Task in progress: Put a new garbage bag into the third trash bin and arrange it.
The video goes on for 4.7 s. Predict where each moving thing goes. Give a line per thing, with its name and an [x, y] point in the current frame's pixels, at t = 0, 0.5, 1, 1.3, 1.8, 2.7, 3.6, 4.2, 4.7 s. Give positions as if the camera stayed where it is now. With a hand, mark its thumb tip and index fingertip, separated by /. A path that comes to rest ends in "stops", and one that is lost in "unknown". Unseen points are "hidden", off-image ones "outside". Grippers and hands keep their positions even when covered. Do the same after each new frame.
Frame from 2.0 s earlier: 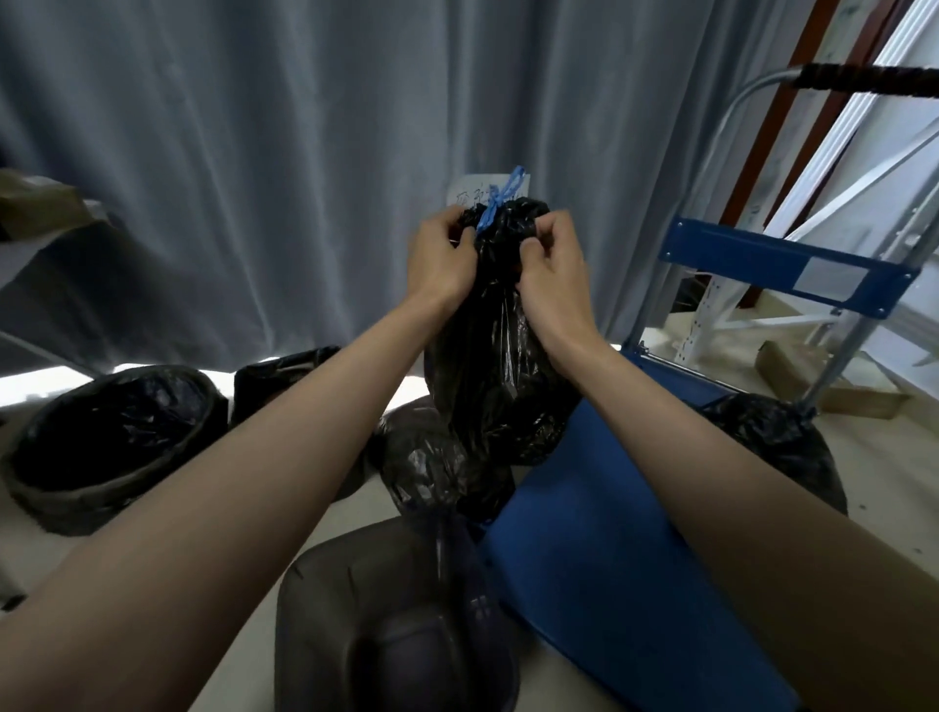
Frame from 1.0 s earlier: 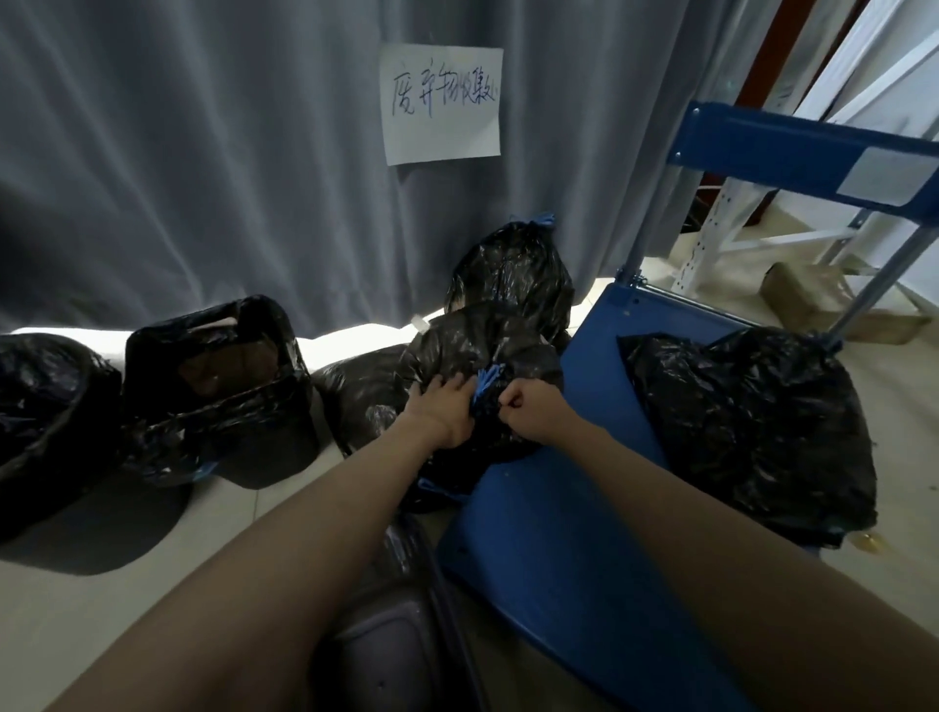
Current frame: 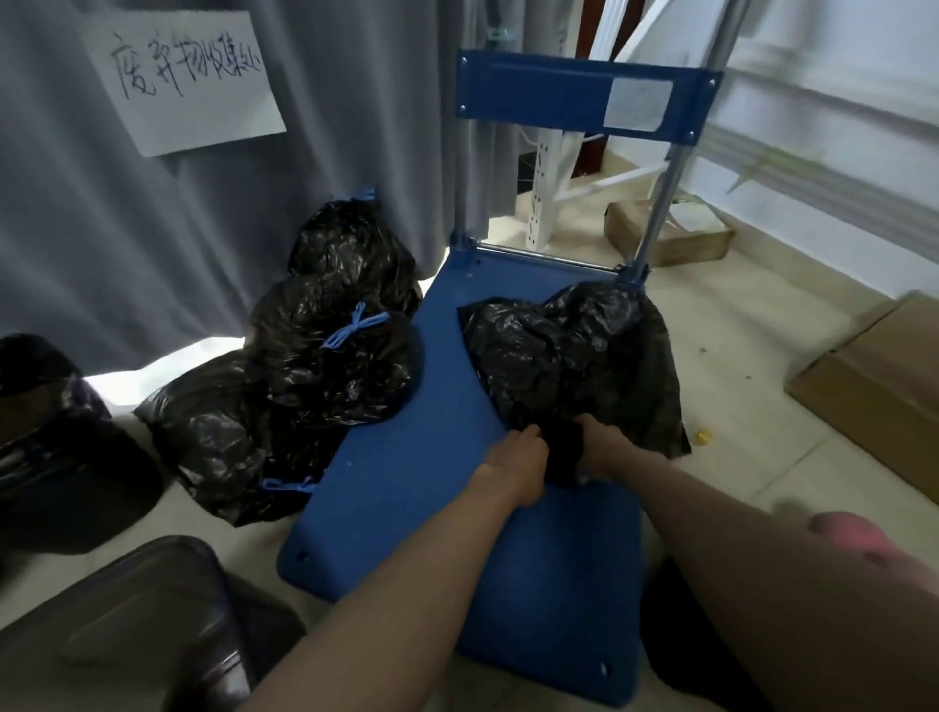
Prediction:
empty black garbage bag: [575, 370] [482, 517] hidden hidden outside hidden outside outside outside
left hand: [530, 476]/[536, 449] [388, 380]/[382, 365] outside outside outside/[35, 667] [29, 648]/[45, 632] outside outside outside
right hand: [580, 483]/[579, 426] [436, 333]/[451, 344] outside/[0, 415] outside [70, 693]/[78, 641] outside/[26, 671] [105, 616]/[119, 604] [94, 583]/[108, 595] [226, 549]/[192, 568]

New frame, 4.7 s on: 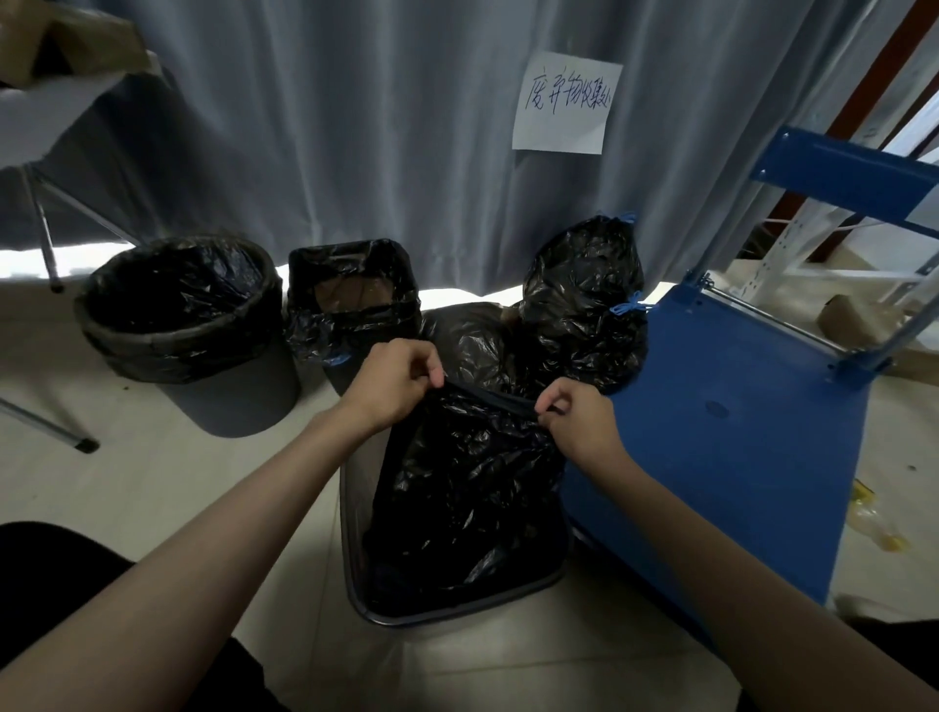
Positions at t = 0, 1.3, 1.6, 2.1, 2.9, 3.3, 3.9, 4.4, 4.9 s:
empty black garbage bag: [469, 496] [450, 451] [455, 458] [462, 468] [456, 472] [451, 481] [435, 492] [433, 488] [424, 494]
left hand: [422, 381]/[439, 385] [554, 532]/[518, 519] [515, 534]/[515, 527] [530, 570]/[542, 551] [452, 581]/[462, 554] [388, 584]/[390, 567] [325, 588]/[322, 568] [332, 601]/[291, 575] [354, 475]/[332, 477]
right hand: [548, 417]/[540, 415] [518, 443]/[535, 429] [535, 468]/[546, 454] [551, 497]/[556, 495] [496, 541]/[492, 539] [501, 579]/[502, 559] [506, 582]/[512, 570] [502, 571]/[517, 538] [442, 469]/[476, 473]

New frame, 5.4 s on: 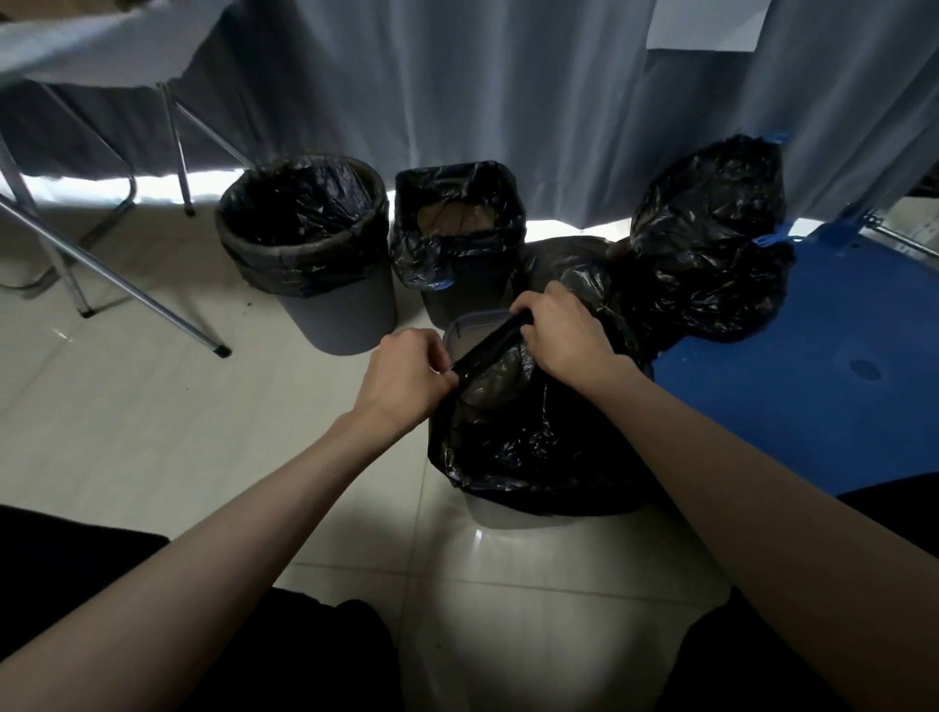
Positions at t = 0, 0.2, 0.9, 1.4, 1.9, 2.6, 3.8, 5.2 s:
empty black garbage bag: [531, 418] [532, 416] [529, 421] [523, 441] [528, 446] [542, 439] [502, 398] [450, 371]
translucent gray trash bin: [528, 448] [528, 448] [528, 448] [522, 456] [526, 461] [539, 457] [494, 438] [449, 415]
left hand: [447, 376]/[447, 377] [434, 367]/[435, 366] [417, 382]/[436, 382] [463, 357]/[457, 341] [426, 358]/[437, 349] [460, 352]/[475, 344] [554, 497]/[569, 485] [543, 438]/[541, 430]
right hand: [528, 321]/[514, 304] [520, 316]/[515, 310] [518, 320]/[511, 307] [512, 346]/[483, 325] [559, 348]/[519, 319] [636, 359]/[628, 369] [602, 438]/[612, 439] [548, 413]/[542, 416]

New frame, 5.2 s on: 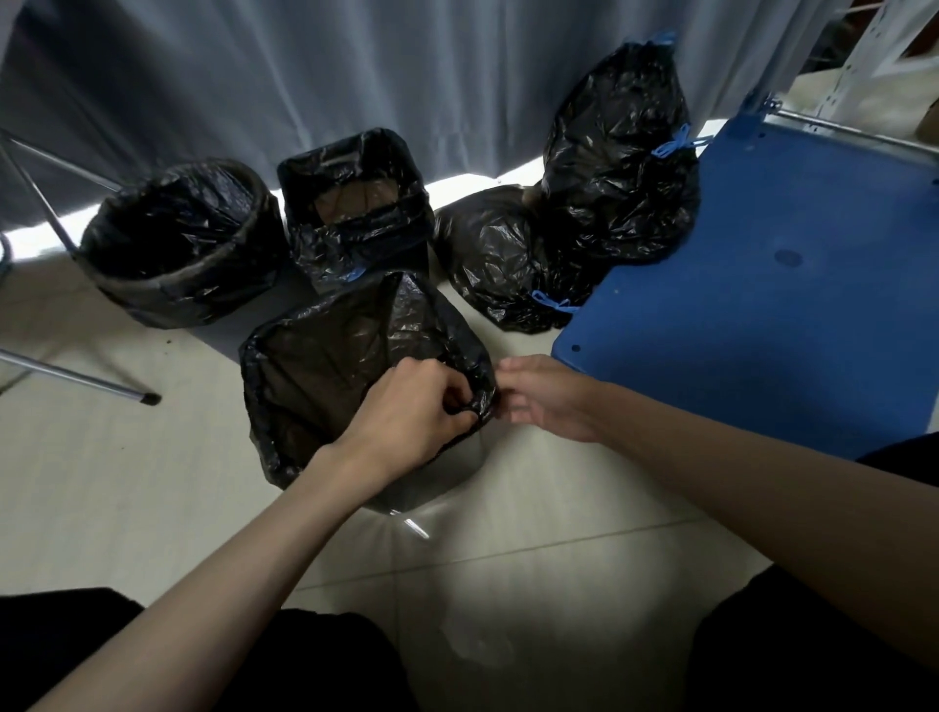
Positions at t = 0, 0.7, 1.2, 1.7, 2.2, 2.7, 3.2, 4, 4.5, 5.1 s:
empty black garbage bag: [364, 367] [370, 362] [374, 358] [385, 356] [409, 328] [411, 328] [405, 337] [394, 334] [414, 332] [408, 327]
translucent gray trash bin: [381, 411] [382, 406] [386, 401] [394, 396] [419, 376] [419, 374] [414, 382] [405, 371] [423, 374] [419, 369]
left hand: [474, 412]/[471, 404] [467, 417]/[466, 413] [464, 420]/[463, 417] [462, 432]/[462, 425] [480, 406]/[454, 365] [463, 380]/[468, 367] [437, 409]/[434, 399] [477, 403]/[488, 387] [404, 401]/[426, 406] [467, 387]/[472, 372]
right hand: [480, 383]/[474, 388] [485, 370]/[474, 373] [507, 358]/[501, 359] [512, 378]/[494, 382] [504, 351]/[500, 359] [528, 333]/[514, 334] [524, 364]/[516, 367] [498, 360]/[486, 360] [517, 350]/[505, 352] [519, 337]/[535, 316]

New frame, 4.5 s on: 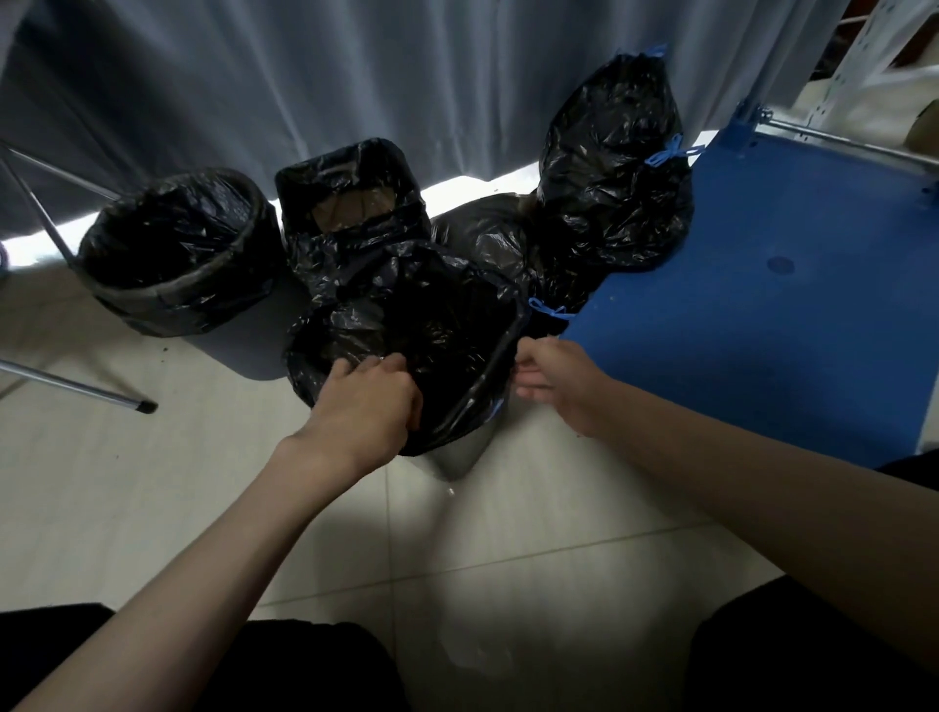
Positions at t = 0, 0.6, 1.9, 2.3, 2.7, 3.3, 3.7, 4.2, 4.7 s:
empty black garbage bag: [411, 341] [404, 335] [399, 347] [397, 354] [393, 354] [405, 352] [434, 362] [382, 364] [240, 382]
translucent gray trash bin: [420, 382] [416, 377] [408, 379] [406, 388] [405, 387] [414, 388] [439, 394] [393, 401] [266, 421]
left hand: [401, 410]/[423, 413] [463, 395]/[468, 380] [432, 443]/[423, 378] [444, 451]/[434, 425] [464, 416]/[455, 410] [431, 434]/[431, 424] [403, 456]/[421, 444] [426, 446]/[422, 430] [290, 440]/[290, 430]
right hand: [513, 357]/[501, 359] [515, 345]/[531, 324] [507, 352]/[503, 360] [501, 353]/[492, 349] [512, 344]/[505, 347] [515, 348]/[507, 362] [532, 326]/[525, 345] [464, 323]/[471, 346] [344, 420]/[343, 389]

